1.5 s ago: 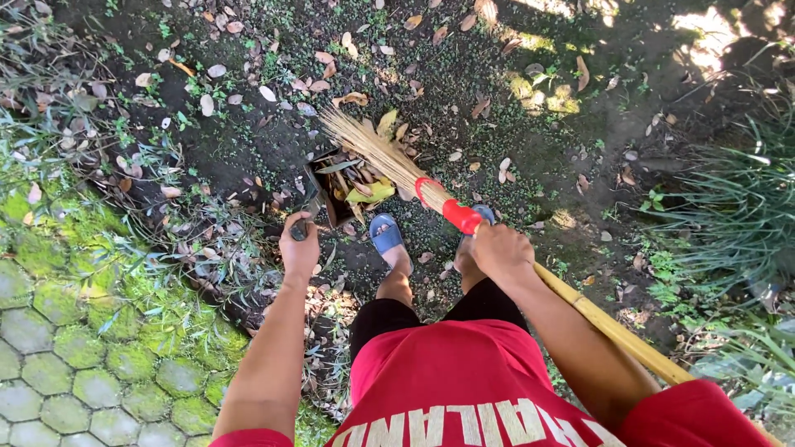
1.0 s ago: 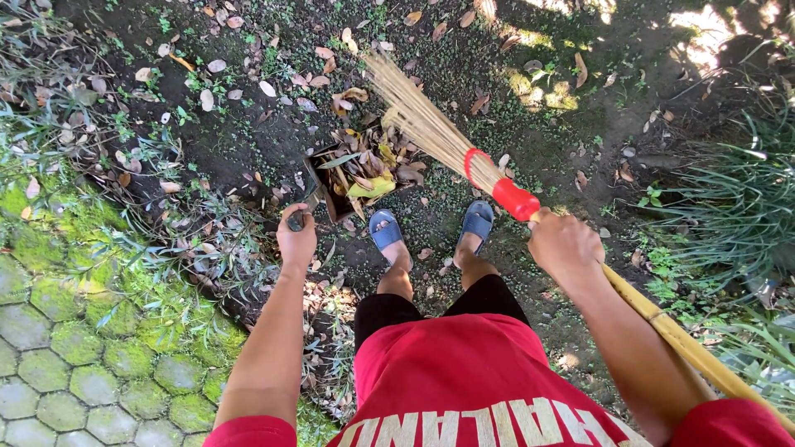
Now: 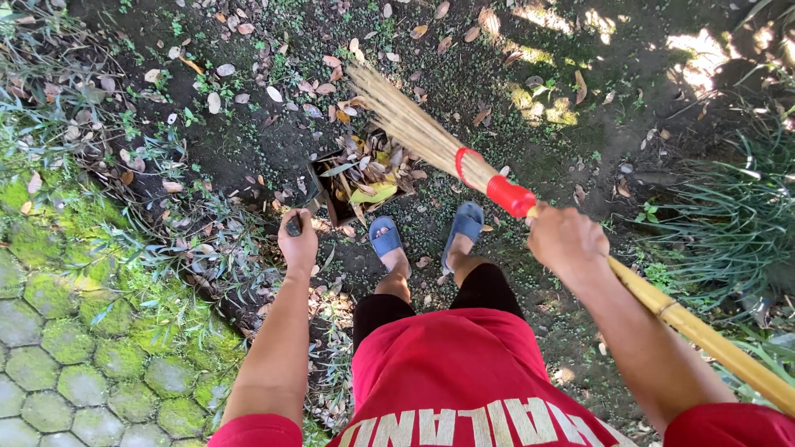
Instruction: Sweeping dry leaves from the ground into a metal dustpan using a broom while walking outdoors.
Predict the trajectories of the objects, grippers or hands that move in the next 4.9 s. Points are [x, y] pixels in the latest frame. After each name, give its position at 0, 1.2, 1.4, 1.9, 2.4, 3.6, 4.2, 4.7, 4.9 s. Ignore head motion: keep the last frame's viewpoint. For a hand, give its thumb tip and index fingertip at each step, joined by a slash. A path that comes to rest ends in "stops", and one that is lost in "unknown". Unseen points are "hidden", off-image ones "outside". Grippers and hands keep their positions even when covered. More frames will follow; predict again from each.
straw broom with bamboo handle and red collar: [511, 196] [512, 148] [490, 99] [402, 94] [420, 48] [308, 84] [475, 77] [578, 133] [572, 177]
long-handled metal dustpan: [339, 187] [344, 186] [341, 188] [329, 194] [325, 198] [306, 200] [318, 199] [334, 197] [340, 196]
left hand: [307, 212]/[308, 214] [305, 226]/[309, 227] [302, 238]/[304, 238] [302, 242]/[304, 241] [301, 239]/[306, 236] [298, 237]/[304, 235] [298, 234]/[303, 232] [310, 242]/[305, 231] [305, 240]/[304, 234]
right hand: [536, 229]/[542, 223] [548, 173]/[550, 167] [523, 123]/[526, 113] [427, 105]/[433, 101] [456, 73]/[466, 68] [334, 97]/[342, 88] [505, 84]/[522, 82] [595, 164]/[623, 157] [585, 205]/[605, 201]

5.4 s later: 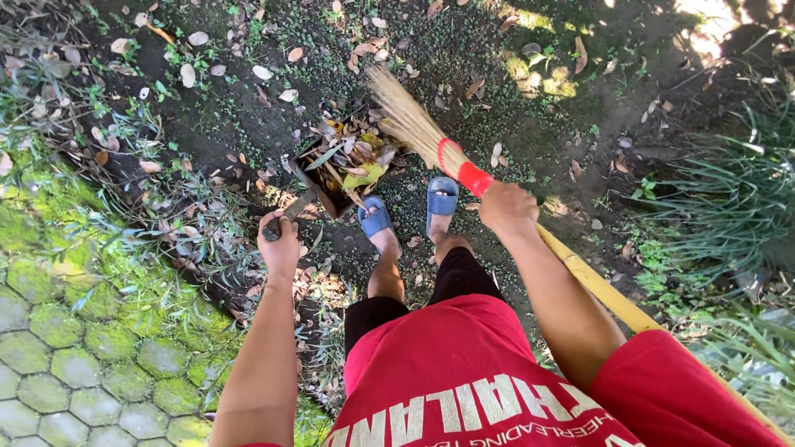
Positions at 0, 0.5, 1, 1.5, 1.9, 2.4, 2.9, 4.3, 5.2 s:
straw broom with bamboo handle and red collar: [475, 179] [550, 177] [649, 237] [565, 209] [494, 158] [397, 159] [431, 153] [412, 179] [269, 202]
long-handled metal dustpan: [328, 174] [336, 171] [346, 168] [340, 166] [319, 172] [292, 187] [296, 185] [328, 194] [251, 284]
pile of dry leaves: [352, 154] [368, 148] [368, 148] [368, 148] [351, 145] [328, 168] [325, 163] [347, 176] [254, 210]
left hand: [283, 218]/[284, 215] [287, 218]/[283, 217] [290, 218]/[288, 211] [285, 216]/[283, 212] [293, 217]/[286, 215] [312, 230]/[283, 205] [276, 204]/[282, 211] [330, 244]/[328, 249] [332, 338]/[326, 338]
right hand: [492, 206]/[500, 206] [576, 211]/[574, 214] [657, 269]/[669, 270] [583, 228]/[588, 229] [518, 180]/[521, 182] [424, 178]/[432, 177] [461, 169]/[471, 176] [442, 204]/[443, 194] [303, 189]/[321, 189]

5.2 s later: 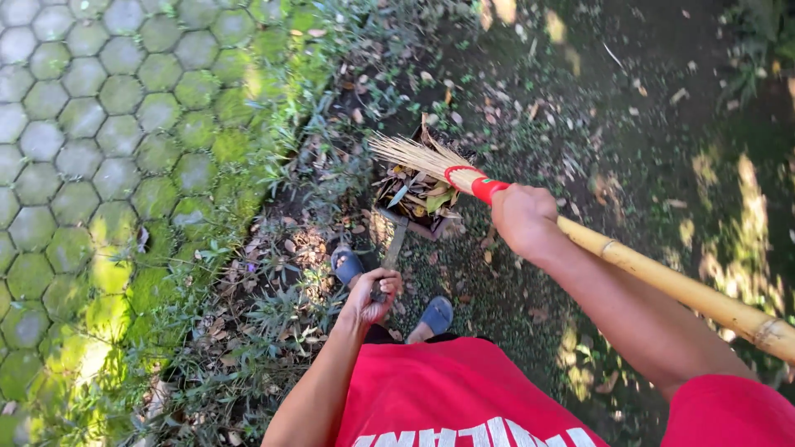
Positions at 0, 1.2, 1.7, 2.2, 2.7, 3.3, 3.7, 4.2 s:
straw broom with bamboo handle and red collar: [488, 190] [375, 205] [358, 194] [405, 141] [428, 127] [436, 95] [415, 84] [421, 75]
long-handled metal dustpan: [412, 202] [256, 197] [259, 182] [306, 125] [346, 102] [344, 87] [316, 85] [327, 64]
pile of dry leaves: [419, 189] [322, 192] [307, 190] [352, 147] [383, 133] [380, 116] [358, 109] [366, 99]
left hand: [393, 274]/[389, 271] [206, 302]/[208, 291] [199, 277]/[203, 269] [252, 198]/[253, 194] [277, 148]/[287, 151] [291, 144]/[291, 144] [279, 157]/[284, 155] [280, 130]/[275, 131]
right hand: [513, 204]/[509, 215] [408, 233]/[407, 249] [378, 217]/[379, 234] [427, 161]/[425, 185] [442, 152]/[438, 173] [457, 112]/[454, 133] [443, 99]/[442, 120] [444, 96]/[442, 116]

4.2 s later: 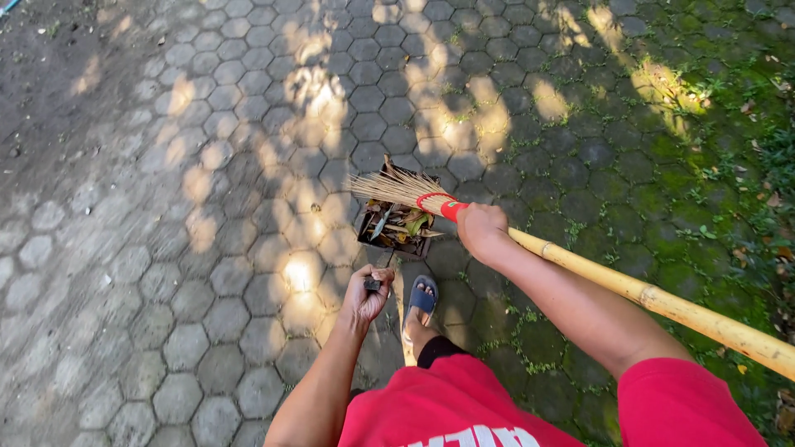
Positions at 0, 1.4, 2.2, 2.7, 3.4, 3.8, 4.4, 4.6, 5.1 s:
straw broom with bamboo handle and red collar: [452, 211] [445, 212] [451, 202] [447, 198] [448, 193] [442, 192] [442, 193] [440, 189] [439, 195]
long-handled metal dustpan: [395, 223] [390, 232] [386, 224] [389, 220] [391, 212] [388, 212] [386, 214] [383, 212] [385, 221]
pile of dry leaves: [400, 219] [396, 227] [392, 219] [395, 215] [395, 207] [393, 208] [391, 209] [386, 206] [389, 216]
left hand: [380, 274]/[373, 273] [376, 281]/[370, 282] [374, 267]/[369, 269] [369, 260]/[365, 263] [374, 253]/[370, 255] [370, 254]/[363, 258] [372, 250]/[365, 256] [371, 251]/[363, 256] [367, 259]/[363, 262]
right hand: [473, 222]/[472, 231] [466, 221]/[465, 230] [475, 209]/[472, 217] [468, 202]/[467, 210] [472, 201]/[468, 208] [461, 203]/[457, 207] [461, 200]/[459, 205] [462, 201]/[459, 201] [461, 200]/[460, 209]

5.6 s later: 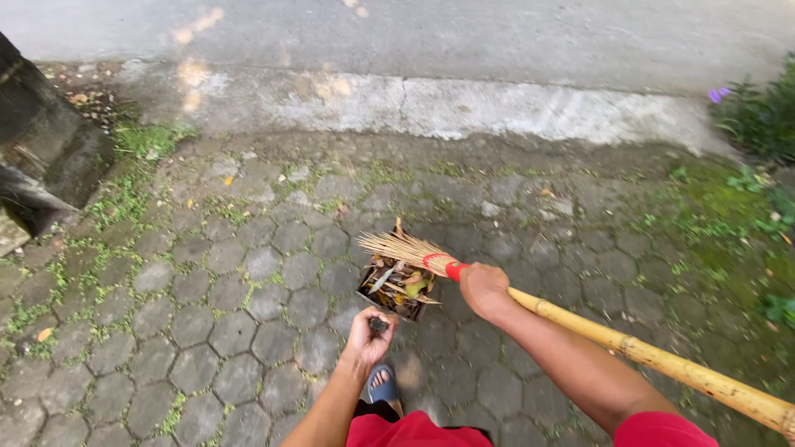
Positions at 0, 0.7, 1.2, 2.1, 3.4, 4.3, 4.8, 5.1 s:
straw broom with bamboo handle and red collar: [456, 271] [456, 264] [454, 264] [446, 256] [448, 248] [453, 246] [462, 254] [471, 252]
long-handled metal dustpan: [396, 284] [401, 284] [397, 282] [393, 280] [392, 276] [394, 263] [395, 260] [394, 244]
pile of dry leaves: [400, 279] [408, 282] [404, 286] [391, 294] [390, 284] [392, 262] [393, 256] [393, 238]
left hand: [381, 315]/[375, 319] [381, 310]/[376, 314] [384, 308]/[378, 311] [374, 303]/[369, 304] [377, 296]/[372, 300] [371, 278]/[366, 281] [374, 276]/[367, 278] [377, 255]/[371, 256]
right hand: [478, 277]/[474, 285] [477, 273]/[477, 280] [477, 272]/[476, 278] [466, 263]/[466, 269] [470, 252]/[468, 255] [474, 257]/[471, 261] [481, 270]/[480, 275] [483, 280]/[485, 282]

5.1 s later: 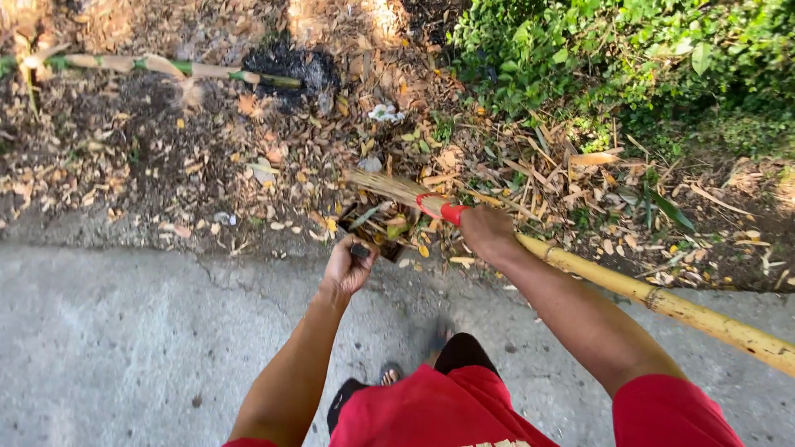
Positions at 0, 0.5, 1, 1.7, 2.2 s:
straw broom with bamboo handle and red collar: [453, 214] [476, 190] [525, 313] [544, 306] [546, 264]
long-handled metal dustpan: [376, 226] [351, 149] [400, 202] [408, 184] [404, 100]
pile of dry leaves: [383, 221] [363, 142] [391, 222] [402, 222] [402, 222]
left hand: [363, 242]/[357, 244] [342, 203]/[332, 202] [362, 320]/[356, 307] [373, 290]/[360, 306] [365, 256]/[354, 276]
right hand: [472, 238]/[474, 239] [495, 224]/[499, 226] [540, 333]/[558, 330] [560, 337]/[564, 334] [561, 292]/[571, 291]

